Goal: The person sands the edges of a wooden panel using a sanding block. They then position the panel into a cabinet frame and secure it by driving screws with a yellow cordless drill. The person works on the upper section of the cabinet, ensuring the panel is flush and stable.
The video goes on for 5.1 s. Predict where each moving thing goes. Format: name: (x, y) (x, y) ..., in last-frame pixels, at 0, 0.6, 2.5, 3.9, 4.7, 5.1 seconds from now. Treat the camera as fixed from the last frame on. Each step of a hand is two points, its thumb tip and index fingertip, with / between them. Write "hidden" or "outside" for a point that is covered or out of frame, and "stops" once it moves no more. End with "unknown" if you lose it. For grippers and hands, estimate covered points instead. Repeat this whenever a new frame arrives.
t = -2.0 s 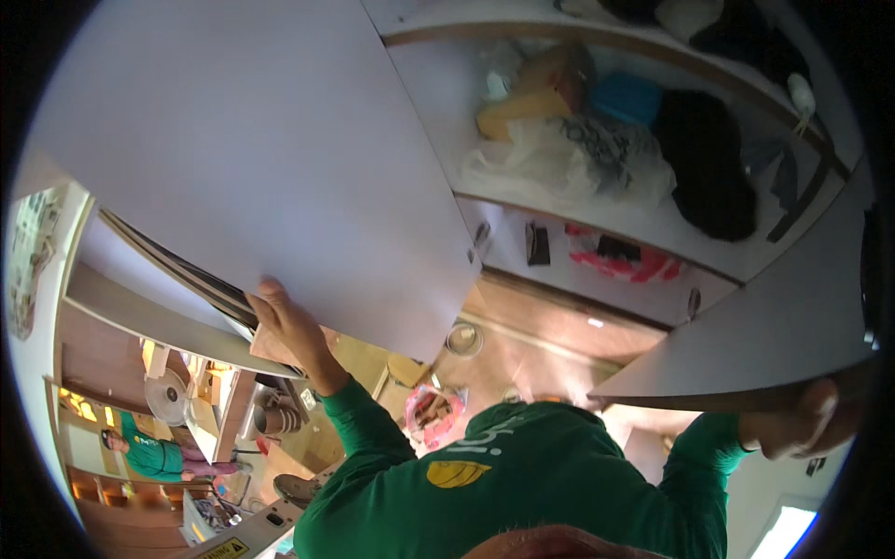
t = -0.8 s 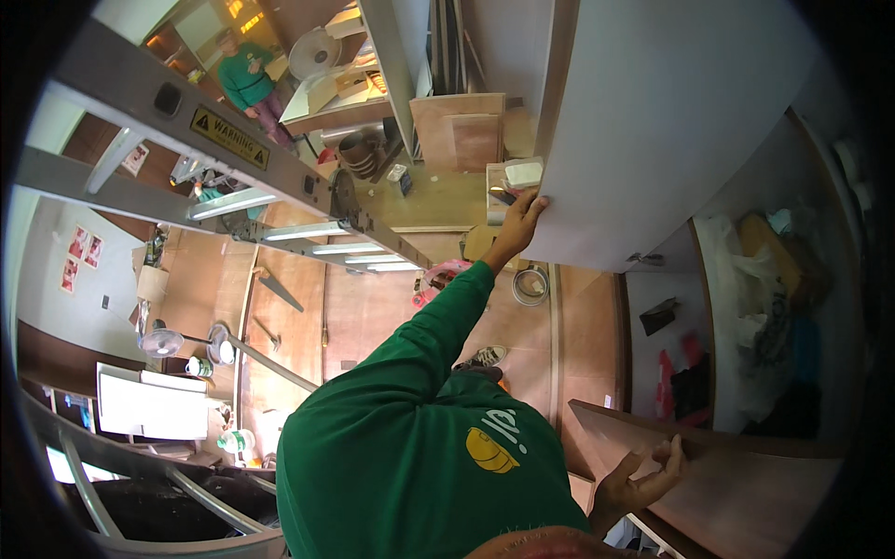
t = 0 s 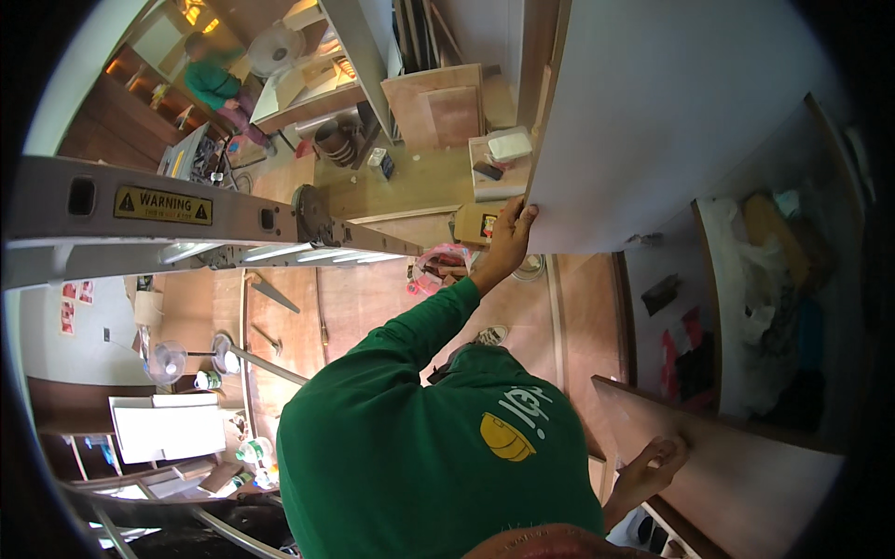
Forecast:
brown cabinet door with white inner face: (657, 119) (610, 130) (757, 231) stops
brown cabinet door with white inner face: (727, 472) (751, 466) (745, 461) (726, 444) stops
left hand: (533, 208)/(532, 200) (542, 288)/(546, 268) (405, 376)/(400, 384) (448, 360)/(441, 363) (493, 316)/(494, 312) (692, 334)/(700, 342)
right hand: (663, 443)/(675, 438) (676, 429)/(689, 427) (668, 358)/(683, 346) (559, 400)/(558, 398) (606, 417)/(619, 390) (508, 429)/(509, 431)

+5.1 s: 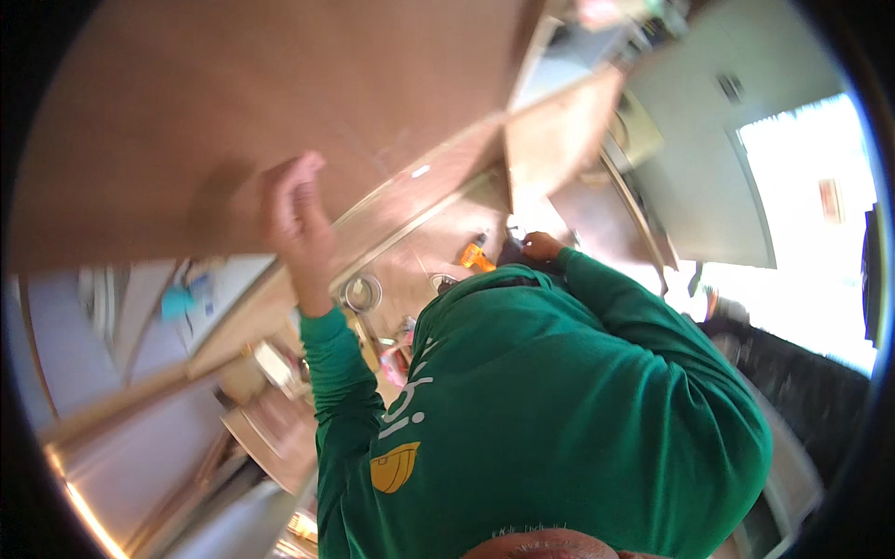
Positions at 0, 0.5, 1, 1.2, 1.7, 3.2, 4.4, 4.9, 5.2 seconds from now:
left hand: (309, 175)/(313, 158) outside outside outside outside outside (668, 222)/(641, 220) (646, 209)/(621, 219) (638, 202)/(618, 213)
right hand: (523, 249)/(524, 245) (545, 255)/(546, 256) (572, 236)/(569, 239) (600, 242)/(596, 244) (647, 247)/(641, 248) (756, 88)/(754, 85) (625, 45)/(618, 34) (626, 36)/(627, 30) (635, 35)/(637, 32)

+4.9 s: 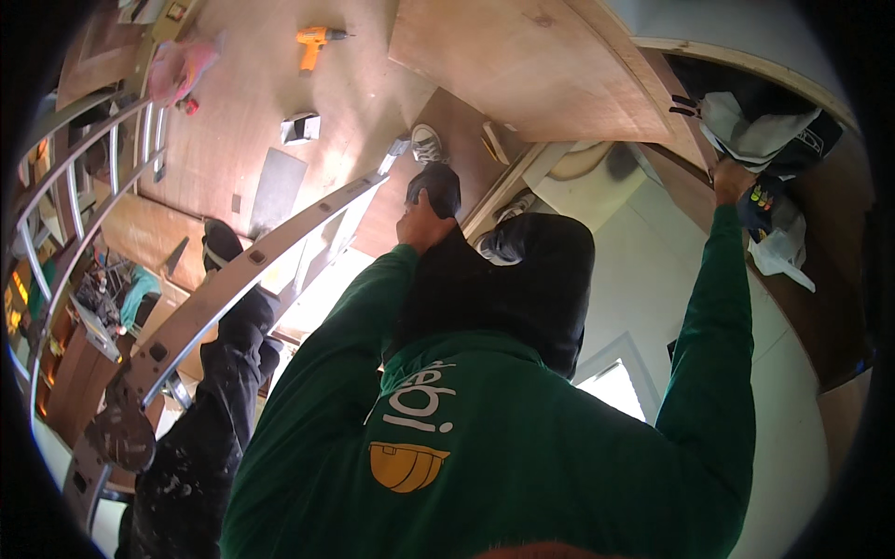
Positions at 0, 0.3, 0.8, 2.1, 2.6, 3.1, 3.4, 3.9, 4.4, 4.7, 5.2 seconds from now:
plywood panel: (529, 67) (529, 67) (529, 67) (529, 67) (534, 42) (468, 80) (454, 118) (443, 144) (447, 141) (449, 123) (472, 105)
wooden hand plane: (495, 143) (495, 143) (495, 143) (500, 157) (557, 210) (624, 245) (613, 230) (584, 211) (490, 153) (329, 140) (380, 134)
left hand: (451, 223)/(420, 189) (456, 207)/(428, 181) (441, 192)/(407, 176) (577, 163)/(591, 140) (655, 149)/(661, 116) (595, 203)/(597, 184) (574, 248)/(567, 223) (567, 255)/(551, 230) (441, 231)/(414, 203) (347, 179)/(355, 150) (295, 120)/(310, 88)
right hand: (731, 157)/(740, 159) (736, 174)/(743, 179) (765, 152)/(776, 145) (503, 164)/(498, 157) (560, 244)/(552, 203) (621, 280)/(621, 231) (616, 263)/(619, 217) (615, 231)/(618, 196) (489, 173)/(480, 156) (344, 166)/(348, 157) (402, 164)/(395, 143)

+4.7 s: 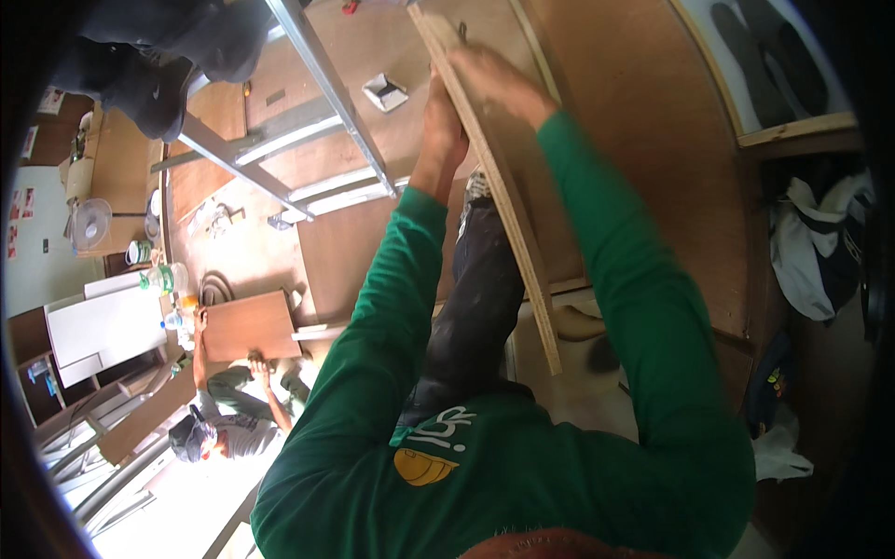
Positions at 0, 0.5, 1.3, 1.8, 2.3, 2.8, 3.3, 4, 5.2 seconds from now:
plywood panel: (501, 182) (525, 194) (536, 157) (582, 173) (568, 199) (560, 182) (557, 180) (594, 195) (566, 190)
wooden hand plane: (447, 42) (503, 56) (610, 201) (598, 110) (584, 52) (659, 294) (661, 257) hidden (665, 272)
left hand: (425, 71)/(456, 66) (446, 9)/(477, 12) outside outside (516, 6)/(522, 7) (514, 8)/(520, 10) (519, 1)/(524, 4) outside/(527, 3) outside/(534, 9)
right hand: (442, 55)/(441, 69) (507, 73)/(505, 72) (605, 244)/(629, 213) outside (583, 74)/(614, 71) (626, 340)/(655, 319) (635, 310)/(664, 281) outside (637, 316)/(666, 296)

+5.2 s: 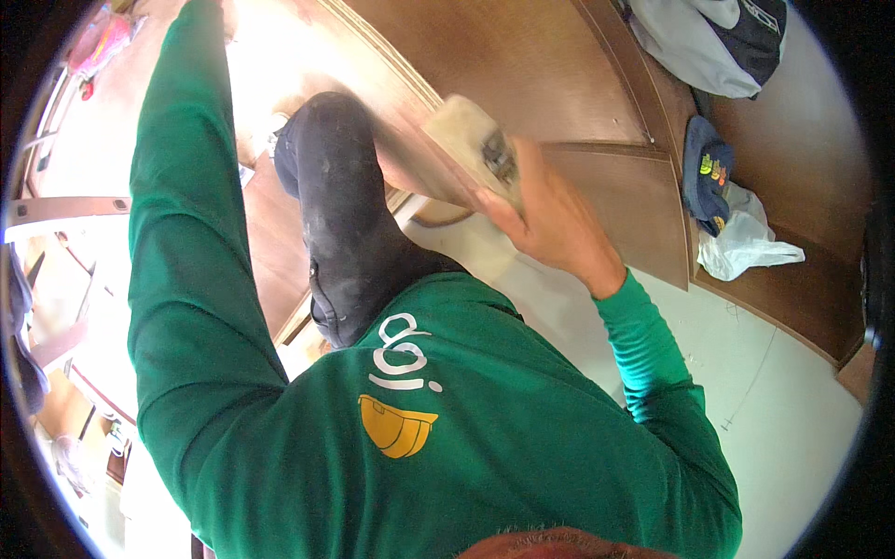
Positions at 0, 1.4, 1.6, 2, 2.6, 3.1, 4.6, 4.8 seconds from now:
plywood panel: (371, 84) (393, 61) (400, 60) (403, 68) (403, 99) (388, 91) (405, 114) (370, 77)
wooden hand plane: (478, 151) outside outside outside (359, 3) (531, 211) (360, 4) (471, 122)
right hand: (492, 199)/(516, 153) outside outside unknown

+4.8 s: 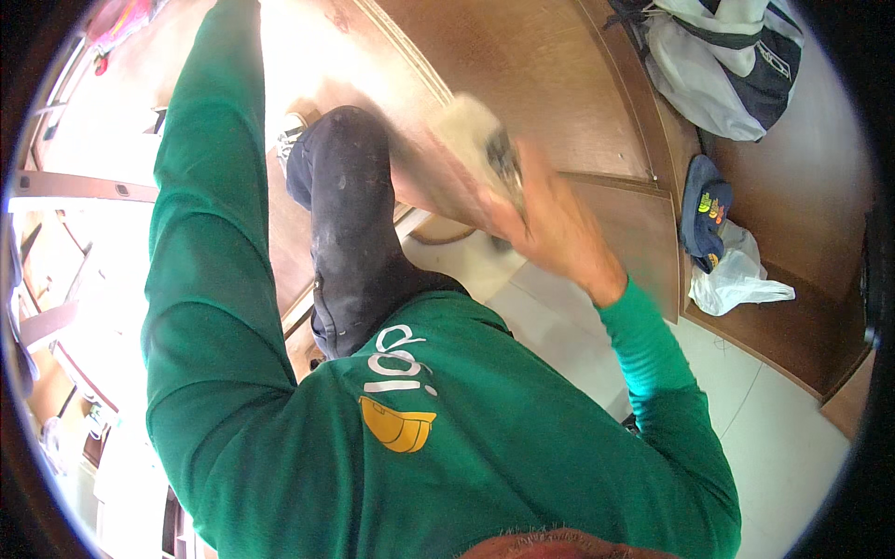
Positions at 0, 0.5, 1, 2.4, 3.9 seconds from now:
plywood panel: (385, 91) (390, 104) (372, 104) (393, 128) (420, 167)
wooden hand plane: (485, 151) (578, 215) outside hidden (476, 159)
right hand: (490, 198)/(513, 154) (569, 238)/(570, 212) outside outside (503, 195)/(494, 155)

